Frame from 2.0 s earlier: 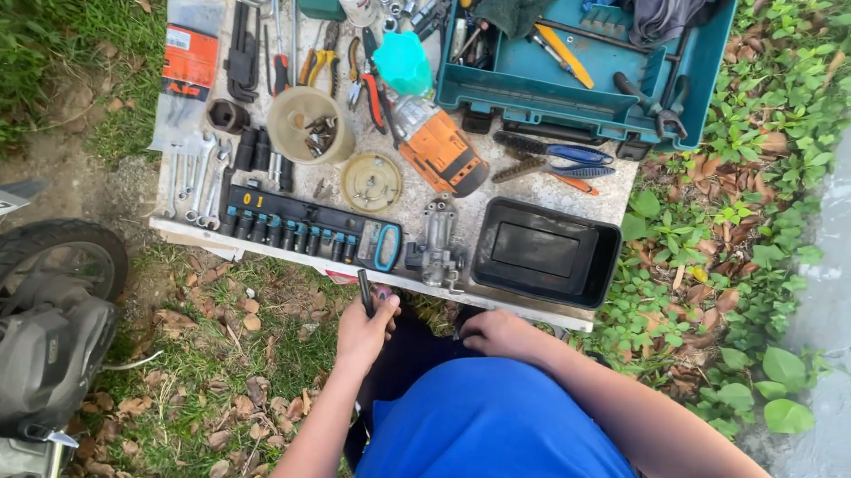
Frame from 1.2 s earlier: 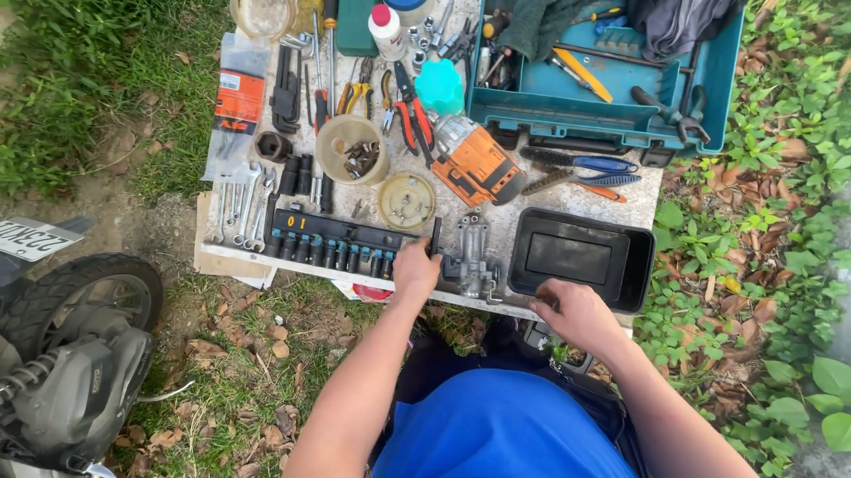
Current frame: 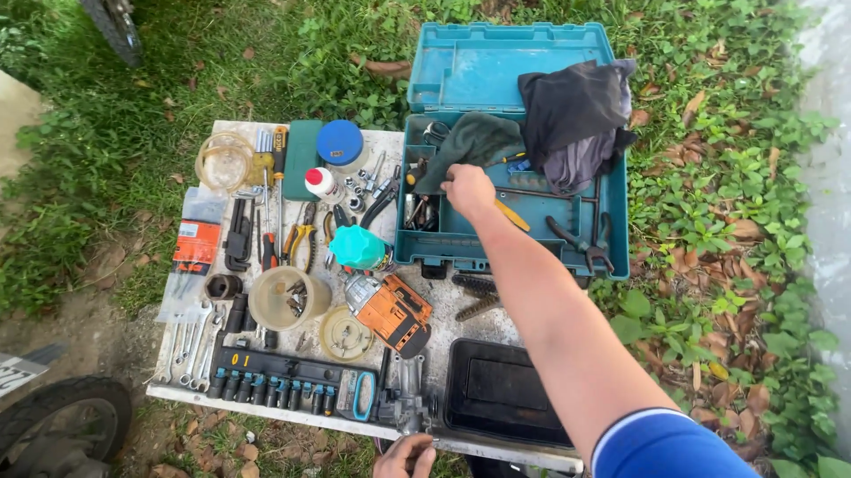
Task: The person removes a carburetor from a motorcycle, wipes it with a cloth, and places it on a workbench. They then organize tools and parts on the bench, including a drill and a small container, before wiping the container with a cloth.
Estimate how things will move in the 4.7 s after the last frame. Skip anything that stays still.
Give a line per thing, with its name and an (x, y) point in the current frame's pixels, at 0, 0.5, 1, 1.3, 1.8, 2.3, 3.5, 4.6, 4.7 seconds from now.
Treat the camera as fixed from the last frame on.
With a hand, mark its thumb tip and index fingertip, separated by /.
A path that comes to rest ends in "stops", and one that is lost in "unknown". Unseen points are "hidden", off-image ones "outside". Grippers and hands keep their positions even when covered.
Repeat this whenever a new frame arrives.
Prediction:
black rectangular plastic container: (505, 393) (505, 393) (559, 404) (634, 378) (630, 398) (658, 419) (605, 336) (588, 343) (604, 358)
dark green cloth: (472, 146) (700, 266) outside outside outside outside (647, 389) (606, 391) (607, 373)
left hand: (433, 448)/(434, 441) (462, 390)/(439, 381) (503, 401)/(501, 354) (584, 392)/(605, 368) (629, 380)/(658, 398) (643, 403)/(673, 411) (523, 339)/(522, 284) (527, 320)/(522, 280) (533, 359)/(518, 266)
right hand: (442, 185)/(452, 179) (830, 250)/(782, 233) outside outside outside outside (597, 377)/(612, 368) (567, 387)/(571, 382) (577, 380)/(579, 369)

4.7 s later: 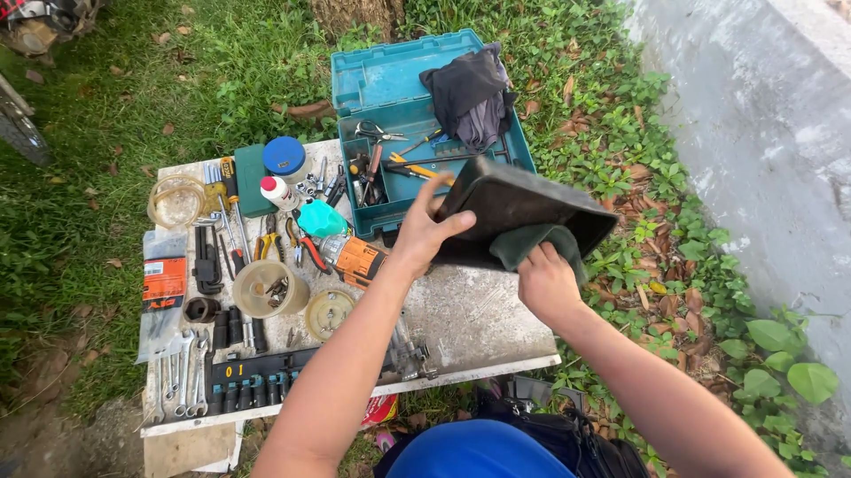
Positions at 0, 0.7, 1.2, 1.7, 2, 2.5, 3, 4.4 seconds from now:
black rectangular plastic container: (521, 216) (444, 188) (466, 193) (501, 205) (477, 210) (483, 240) (500, 246) (469, 236)
dark green cloth: (537, 250) (486, 237) (484, 250) (490, 271) (451, 287) (497, 273) (518, 280) (492, 271)
left hand: (466, 215)/(442, 170) (436, 248)/(435, 232) (432, 236)/(432, 232) (456, 242)/(443, 227) (452, 258)/(439, 248) (438, 265)/(431, 250) (450, 257)/(448, 251) (448, 254)/(442, 255)
right hand: (522, 274)/(522, 265) (499, 284)/(477, 257) (488, 285)/(474, 270) (489, 293)/(485, 287) (452, 323)/(445, 293) (479, 309)/(462, 287) (481, 303)/(470, 293) (507, 312)/(491, 290)

